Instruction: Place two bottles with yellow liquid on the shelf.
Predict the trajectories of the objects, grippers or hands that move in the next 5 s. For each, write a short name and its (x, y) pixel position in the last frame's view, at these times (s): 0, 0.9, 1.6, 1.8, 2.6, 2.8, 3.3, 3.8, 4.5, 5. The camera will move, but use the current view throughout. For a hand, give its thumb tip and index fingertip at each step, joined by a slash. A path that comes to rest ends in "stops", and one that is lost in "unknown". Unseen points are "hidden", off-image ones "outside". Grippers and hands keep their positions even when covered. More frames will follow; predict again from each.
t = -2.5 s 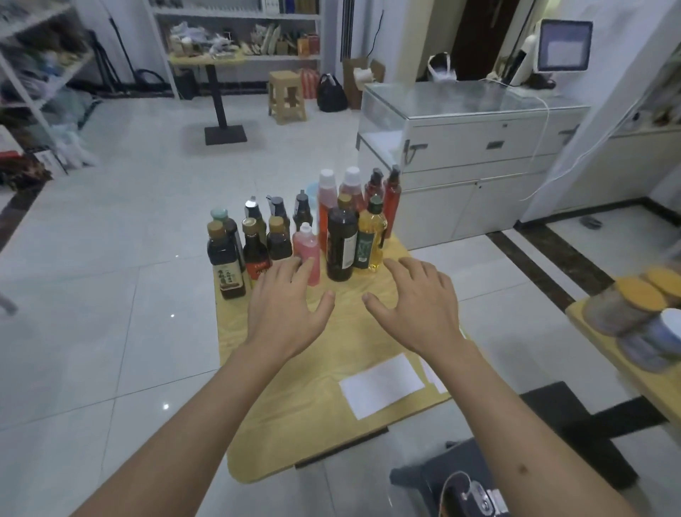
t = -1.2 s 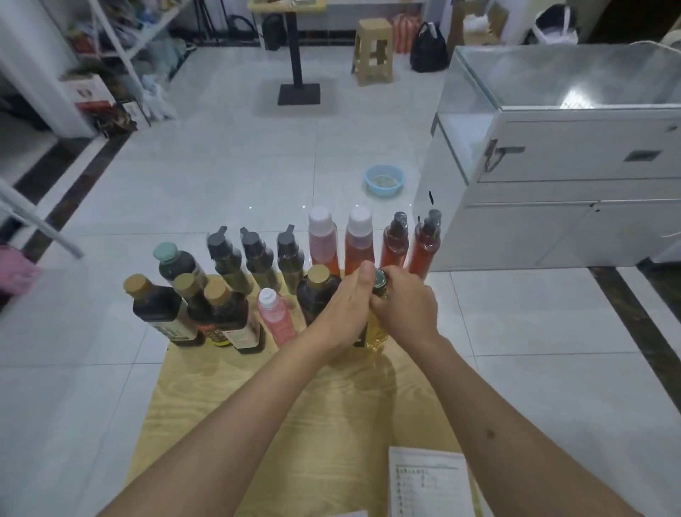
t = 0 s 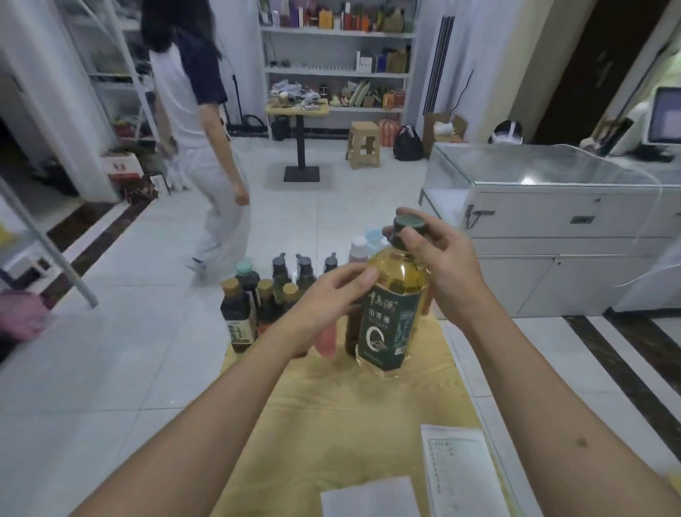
yellow oil bottle with green label: (390, 302) (236, 440) hidden hidden hidden hidden hidden outside outside outside
left hand: (378, 269)/(378, 268) (209, 375)/(237, 344) unknown
right hand: (403, 237)/(400, 218) (257, 417)/(285, 334) outside unknown

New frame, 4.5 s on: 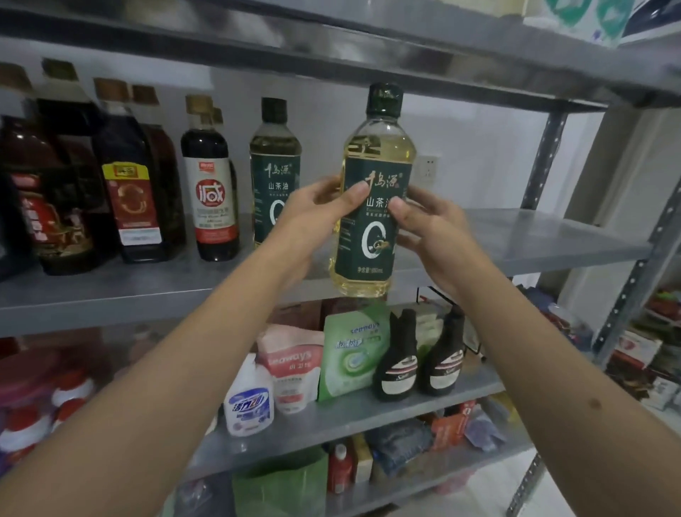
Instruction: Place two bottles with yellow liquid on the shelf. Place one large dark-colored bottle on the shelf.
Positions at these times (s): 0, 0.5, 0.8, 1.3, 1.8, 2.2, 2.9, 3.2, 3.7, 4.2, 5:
yellow oil bottle with green label: (372, 196) (363, 174) (350, 170) (335, 170) (331, 174) (332, 178) (342, 174) (342, 174) (342, 174) hidden hidden
left hand: (373, 183)/(360, 181) (358, 167)/(355, 163) (347, 162)/(345, 163) (320, 126)/(349, 149) (320, 136)/(335, 155) (329, 148)/(319, 161) (368, 191)/(364, 194) (433, 235)/(405, 226) (600, 316)/(547, 287) unknown
right hand: (388, 204)/(392, 189) (373, 180)/(372, 171) (358, 180)/(356, 168) (336, 178)/(336, 168) (336, 181)/(335, 172) (335, 183)/(343, 174) (381, 199)/(390, 197) (453, 243)/(463, 229) (657, 338)/outside unknown

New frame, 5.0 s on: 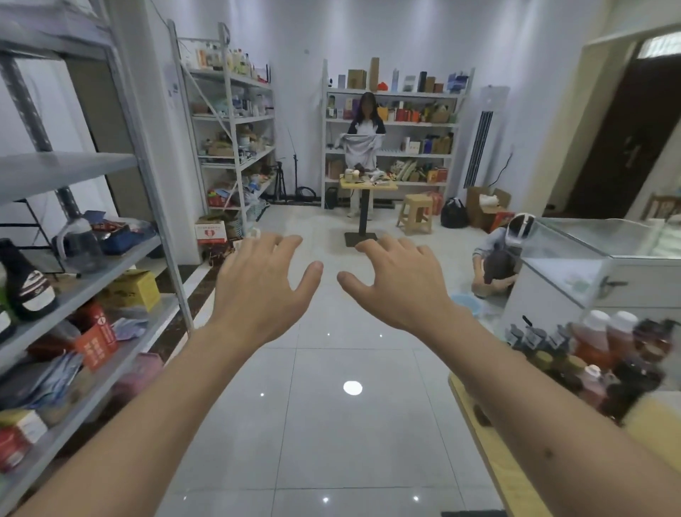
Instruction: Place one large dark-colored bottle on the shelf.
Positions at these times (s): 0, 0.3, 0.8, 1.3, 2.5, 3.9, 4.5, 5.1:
large dark vinegar bottle with white label: (630, 382) (630, 382) (630, 382) (630, 382) (630, 382) outside outside outside
left hand: (317, 260)/(296, 241) (378, 351)/(351, 314) (614, 507)/(535, 425) outside outside/(666, 371) outside/(671, 371) outside outside
right hand: (340, 269)/(359, 246) (409, 354)/(428, 316) outside outside outside outside outside outside

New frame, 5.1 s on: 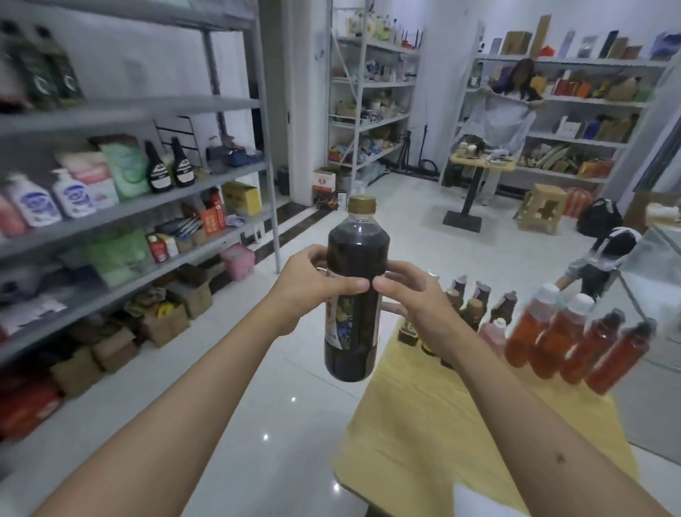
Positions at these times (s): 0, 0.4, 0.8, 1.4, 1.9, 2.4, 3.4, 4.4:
large dark vinegar bottle with white label: (354, 290) (189, 272) (46, 248) (8, 194) (32, 151) (39, 120) (92, 73) (78, 63)
left hand: (368, 282)/(346, 255) (199, 258)/(166, 239) outside outside outside/(9, 145) (13, 115)/(21, 115) (77, 72)/(79, 72) (64, 56)/(80, 61)
right hand: (372, 281)/(374, 263) (206, 284)/(195, 263) (72, 253)/(61, 236) (41, 199)/(23, 187) (56, 154)/(42, 145) (59, 125)/(48, 119) (107, 82)/(95, 72) (89, 73)/(78, 65)

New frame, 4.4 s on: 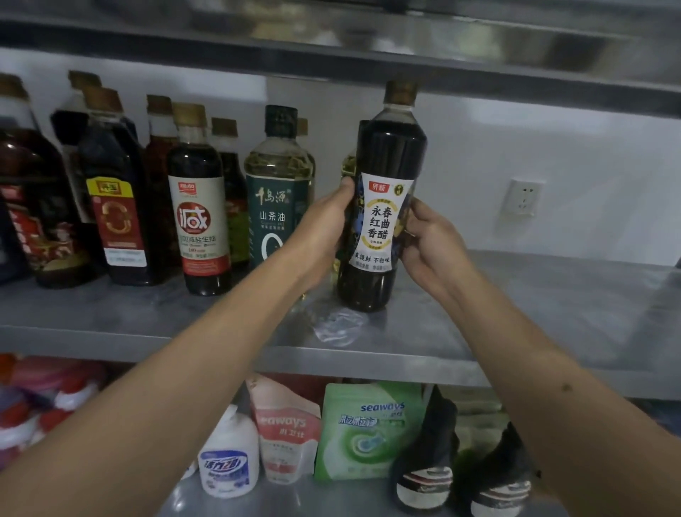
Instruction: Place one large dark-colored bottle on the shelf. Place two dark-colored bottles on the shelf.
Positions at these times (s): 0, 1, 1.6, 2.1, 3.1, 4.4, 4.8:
left hand: (350, 184)/(380, 198) (360, 192)/(369, 193) (349, 224)/(360, 214) (381, 382)/(369, 318) unknown
right hand: (398, 221)/(388, 200) (390, 218)/(378, 204) (411, 243)/(408, 229) (437, 410)/(490, 361) unknown

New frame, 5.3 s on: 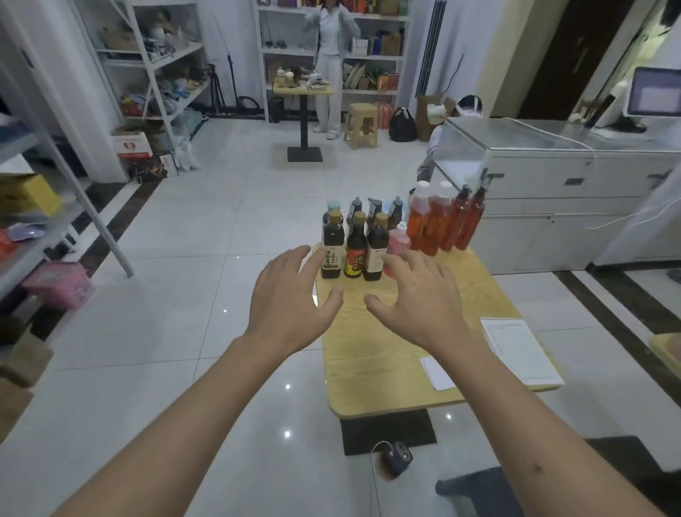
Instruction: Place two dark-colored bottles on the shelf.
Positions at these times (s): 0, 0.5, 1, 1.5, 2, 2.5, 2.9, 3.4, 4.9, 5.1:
small dark soy sauce bottle with cream label: (376, 247) (376, 247) (376, 247) (377, 242) (382, 236) (345, 217) (216, 223) (9, 236) outside outside
left hand: (337, 285)/(320, 249) (366, 246)/(355, 221) (374, 216)/(369, 207) (367, 190)/(382, 200) (373, 190)/(391, 197) (341, 189)/(338, 184) (200, 193)/(197, 180) outside outside outside
right hand: (366, 294)/(385, 260) (392, 254)/(407, 235) (381, 227)/(392, 216) (373, 222)/(378, 219) (384, 203)/(389, 194) (346, 166)/(344, 155) (203, 159)/(195, 143) outside outside outside

